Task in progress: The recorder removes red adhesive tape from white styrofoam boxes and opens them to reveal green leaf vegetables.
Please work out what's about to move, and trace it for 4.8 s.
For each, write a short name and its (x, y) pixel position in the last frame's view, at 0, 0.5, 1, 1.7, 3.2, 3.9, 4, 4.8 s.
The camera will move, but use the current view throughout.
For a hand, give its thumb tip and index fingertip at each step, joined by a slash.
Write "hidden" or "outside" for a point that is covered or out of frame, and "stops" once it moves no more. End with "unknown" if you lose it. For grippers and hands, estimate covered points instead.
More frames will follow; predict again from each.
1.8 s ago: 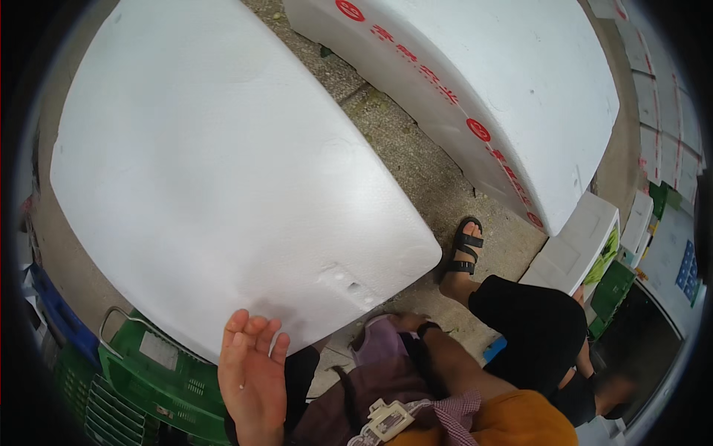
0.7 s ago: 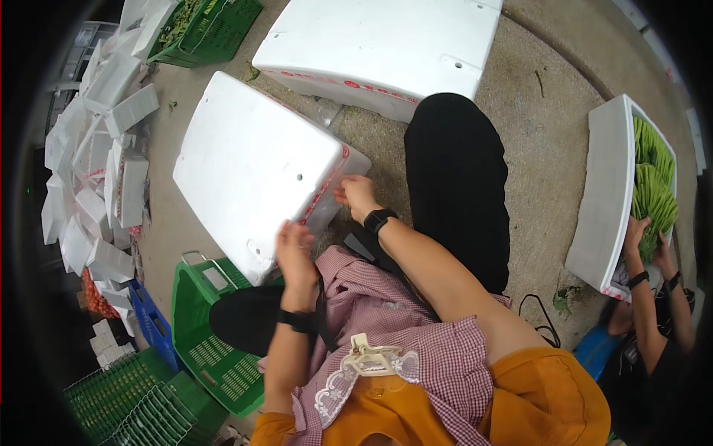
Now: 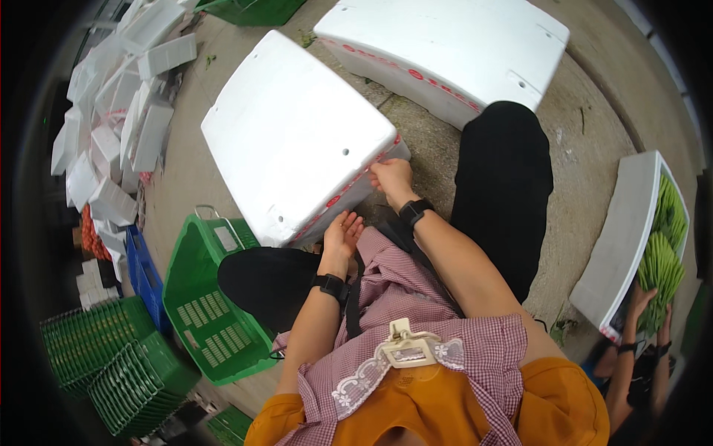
left hand: (344, 212)/(348, 211) (317, 235)/(321, 235) (280, 241)/(299, 236) (263, 241)/(274, 233) (344, 214)/(353, 209) (349, 214)/(357, 210) (348, 213)/(357, 210) (344, 211)/(350, 213)
right hand: (371, 166)/(373, 170) (374, 164)/(378, 168) (405, 139)/(405, 140) (369, 170)/(370, 161) (366, 204)/(366, 204) (368, 200)/(370, 200) (366, 200)/(370, 200) (363, 205)/(361, 205)

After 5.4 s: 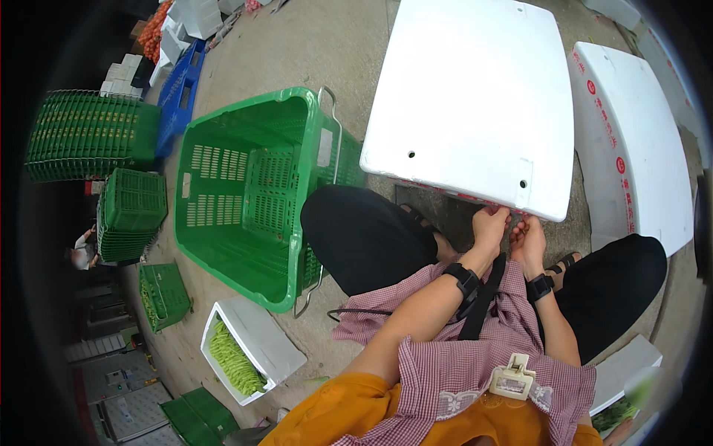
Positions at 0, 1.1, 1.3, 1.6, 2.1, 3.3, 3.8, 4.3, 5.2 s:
left hand: (507, 207)/(507, 210) (482, 205)/(485, 202) (482, 203)/(485, 201) (481, 202)/(485, 201) (486, 208)/(490, 209) (508, 169)/(474, 130) (543, 190)/(521, 140) (542, 194)/(521, 143) (546, 195)/(525, 144)
right hand: (528, 215)/(525, 216) (521, 213)/(517, 214) (520, 211)/(516, 212) (519, 213)/(517, 214) (498, 220)/(496, 221) (545, 205)/(543, 202) (552, 203)/(548, 199) (553, 201)/(548, 201) (549, 206)/(543, 205)

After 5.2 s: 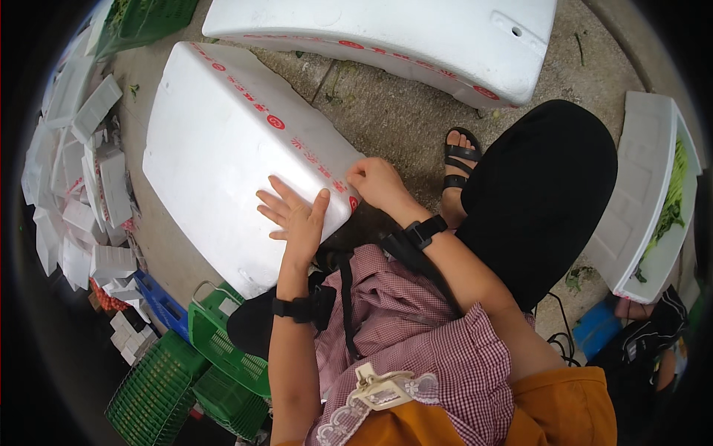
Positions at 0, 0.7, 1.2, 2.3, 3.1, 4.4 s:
clear tape with red print: (278, 125) (278, 125) (278, 125) (278, 125) (281, 124) outside
left hand: (327, 191)/(271, 183) (332, 189)/(273, 181) (332, 188)/(273, 181) (332, 186)/(273, 178) (332, 192)/(274, 180) (232, 182)/(206, 192)
right hand: (354, 175)/(352, 177) (343, 183)/(344, 181) (345, 182)/(346, 182) (341, 185)/(348, 184) (346, 181)/(346, 177) unknown

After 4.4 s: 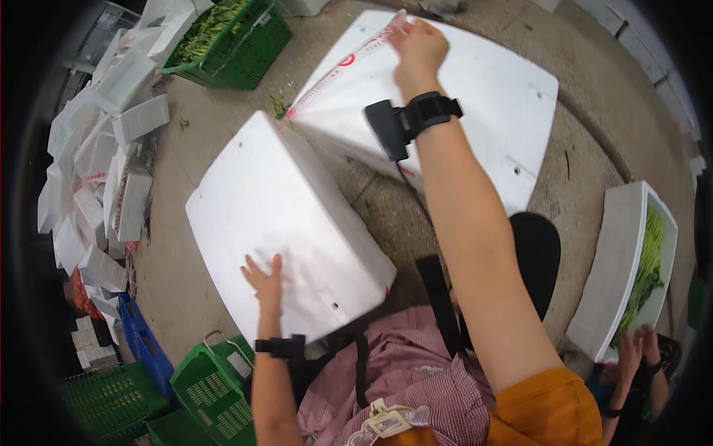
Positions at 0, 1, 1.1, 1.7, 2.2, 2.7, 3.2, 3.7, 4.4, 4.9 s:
clear tape with red print: (346, 61) (282, 95) (259, 97) (94, 221) (154, 276) (265, 274) (211, 297) (215, 312) (213, 309) (209, 306)
left hand: (278, 256)/(246, 257) (274, 266)/(237, 267) (274, 262)/(238, 263) (271, 255)/(238, 256) (253, 254)/(225, 259) (253, 288)/(248, 271) (198, 351)/(203, 343) (204, 359)/(208, 354) (204, 357)/(208, 350) (204, 349)/(209, 342)
right hand: (417, 17)/(413, 22) (264, 86)/(264, 91) (238, 81)/(236, 86) (55, 259)/(53, 262) (152, 303)/(153, 304) (285, 315)/(269, 312) (381, 267)/(371, 256) (378, 293)/(371, 281) (378, 294)/(376, 283) (381, 294)/(379, 288)

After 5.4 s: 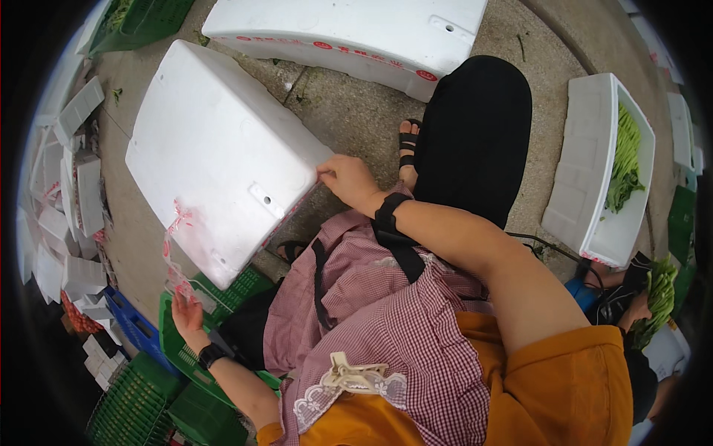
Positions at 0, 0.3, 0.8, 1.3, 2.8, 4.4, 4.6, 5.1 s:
clear tape with red print: (170, 248) (169, 244) (171, 245) (172, 246) (169, 243) (172, 241) (177, 245) (242, 226)
left hand: (175, 297)/(178, 289) (173, 293)/(176, 285) (175, 296)/(178, 288) (175, 295)/(179, 287) (173, 291)/(176, 283) (174, 285)/(181, 277) (183, 282)/(189, 278) (289, 270)/(273, 231)
right hand: (325, 177)/(319, 170) (326, 172)/(326, 171) (334, 166)/(331, 164) (323, 168)/(327, 168) (331, 185)/(331, 182) (323, 181)/(324, 181) (323, 199)/(326, 196) (320, 279)/(318, 276)

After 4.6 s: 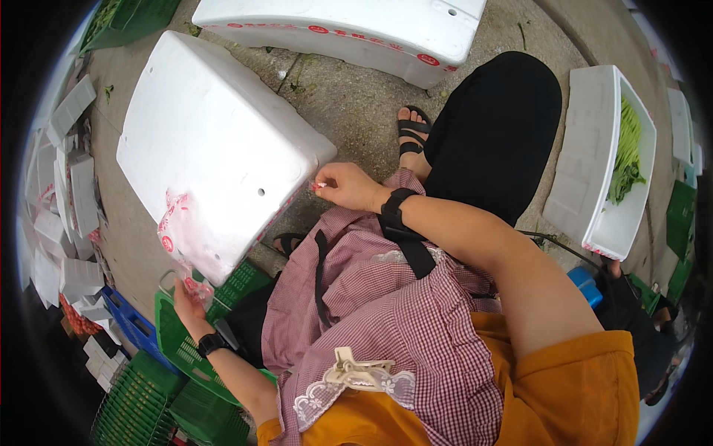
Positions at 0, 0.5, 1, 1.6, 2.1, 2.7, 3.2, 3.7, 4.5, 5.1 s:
clear tape with red print: (170, 242) (235, 220) (301, 245) (290, 233) (291, 231) (293, 227) (295, 225) (297, 239) (179, 301) (136, 350)
left hand: (177, 279)/(183, 275) (285, 265)/(267, 225) (311, 238)/(310, 231) (292, 224)/(298, 224) (296, 225)/(301, 224) (298, 227)/(304, 222) (298, 225)/(303, 220) (298, 226)/(309, 226) (158, 313)/(162, 313) (137, 354)/(136, 353)
right hand: (319, 190)/(322, 187) (317, 273)/(315, 270) (313, 236)/(311, 231) (329, 148)/(325, 144) (320, 153)/(322, 153) (327, 157)/(321, 152) (330, 202)/(330, 198) (339, 256)/(335, 249) (225, 239)/(222, 232) (190, 267)/(192, 263)

